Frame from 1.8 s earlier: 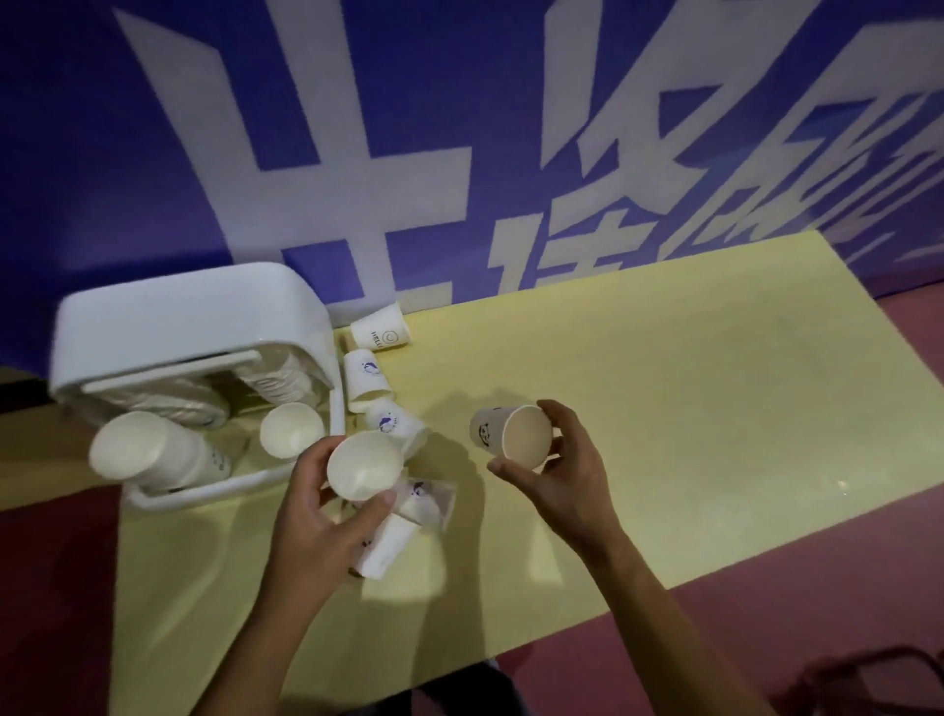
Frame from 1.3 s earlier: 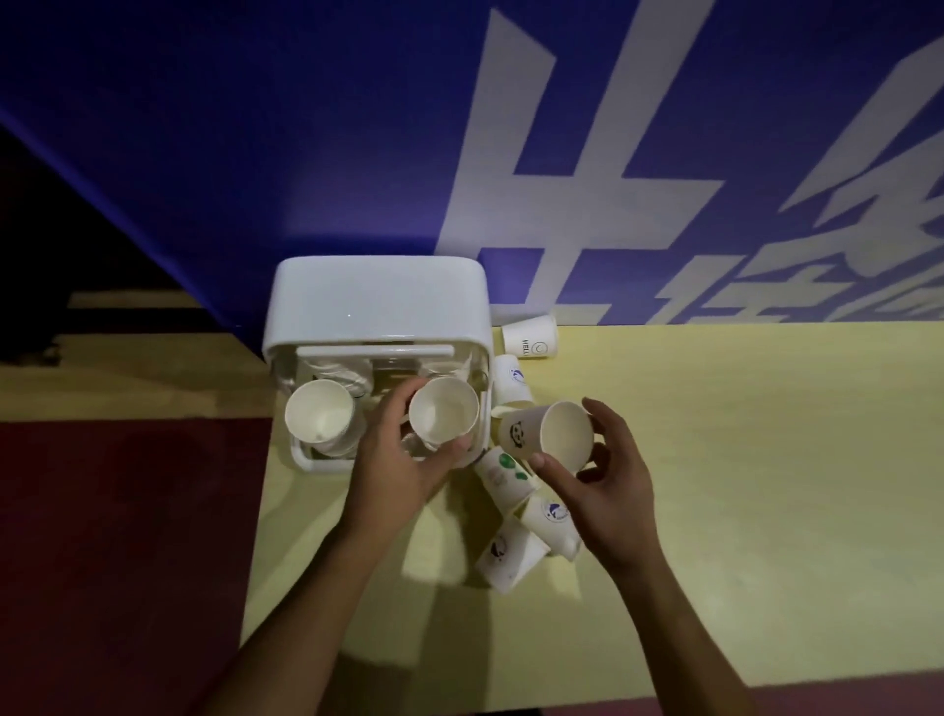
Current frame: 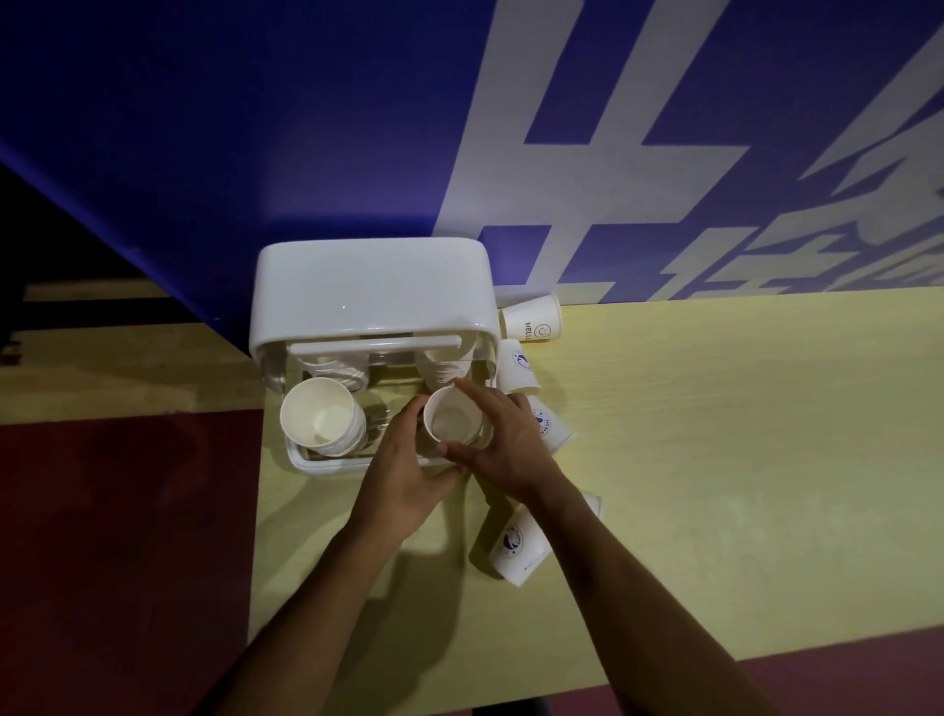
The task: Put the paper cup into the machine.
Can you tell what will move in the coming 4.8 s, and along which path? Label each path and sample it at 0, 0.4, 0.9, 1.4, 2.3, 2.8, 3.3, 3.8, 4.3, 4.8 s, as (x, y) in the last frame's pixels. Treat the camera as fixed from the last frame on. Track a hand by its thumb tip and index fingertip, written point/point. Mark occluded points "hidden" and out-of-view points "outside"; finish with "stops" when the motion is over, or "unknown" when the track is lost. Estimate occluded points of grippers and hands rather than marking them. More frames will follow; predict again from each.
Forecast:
paper cup with blue logo: (519, 548) (528, 538) (531, 552) (509, 546) (455, 414) (437, 420) hidden hidden hidden hidden
paper cup with blue logo: (588, 508) (588, 508) (588, 508) (600, 525) (558, 428) (476, 416) (454, 414) stops
paper cup with blue logo: (546, 424) (546, 424) (546, 424) (546, 424) (546, 424) (546, 424) (546, 424) (546, 424) (566, 437) (507, 435)
left hand: (466, 464)/(434, 394) (542, 554)/(512, 505) (565, 587)/(520, 551) (547, 582)/(509, 521) (479, 433)/(442, 381) (451, 461)/(415, 398) (425, 426)/(430, 389) (556, 467)/(552, 427) (560, 440)/(578, 417) (537, 466)/(492, 415)
right hand: (437, 448)/(460, 376) (584, 473)/(582, 456) (603, 585)/(628, 501) (604, 565)/(621, 504) (561, 464)/(593, 395) (458, 441)/(483, 374) (429, 431)/(459, 379) (601, 467)/(603, 442) (687, 508)/(687, 490) (497, 520)/(540, 463)

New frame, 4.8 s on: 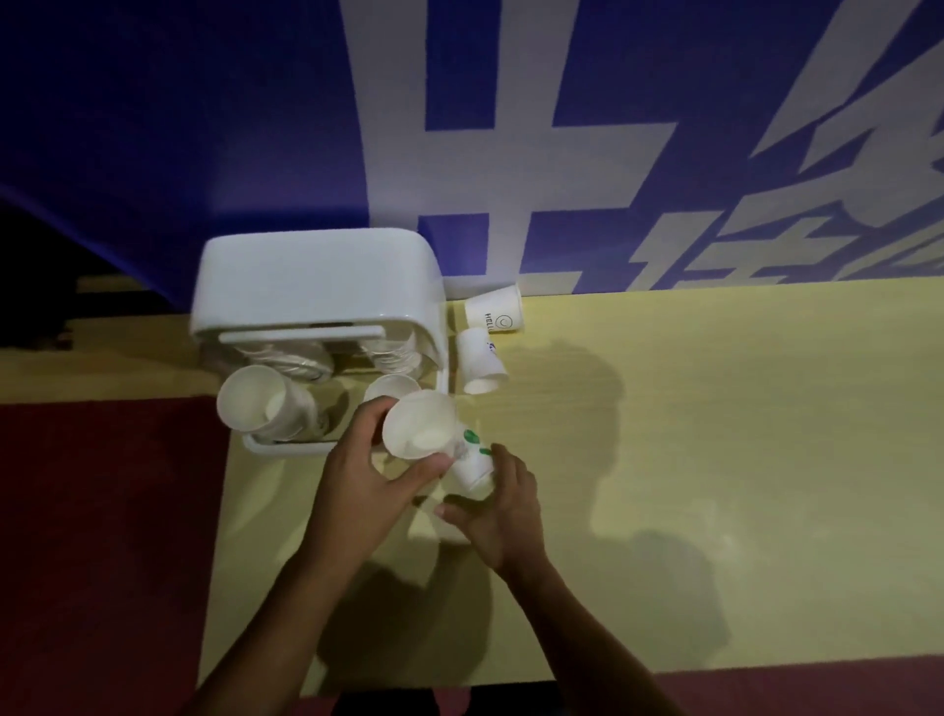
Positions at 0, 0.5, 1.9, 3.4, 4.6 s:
paper cup with blue logo: (420, 427) (359, 402) hidden hidden hidden
paper cup with green print: (470, 459) (497, 443) (377, 405) (404, 387) hidden
paper cup with blue logo: (479, 362) (479, 362) (479, 362) (489, 422) (383, 399)
paper cup with HELLO smiley: (494, 310) (494, 310) (494, 310) (492, 311) (488, 424)
left hand: (447, 458)/(408, 406) (383, 425)/(337, 380) (378, 457)/(370, 382) (521, 413)/(453, 395) (410, 423)/(381, 362)
right hand: (435, 510)/(492, 456) (480, 471)/(532, 422) (364, 430)/(396, 373) (508, 348)/(505, 288) (489, 431)/(538, 381)

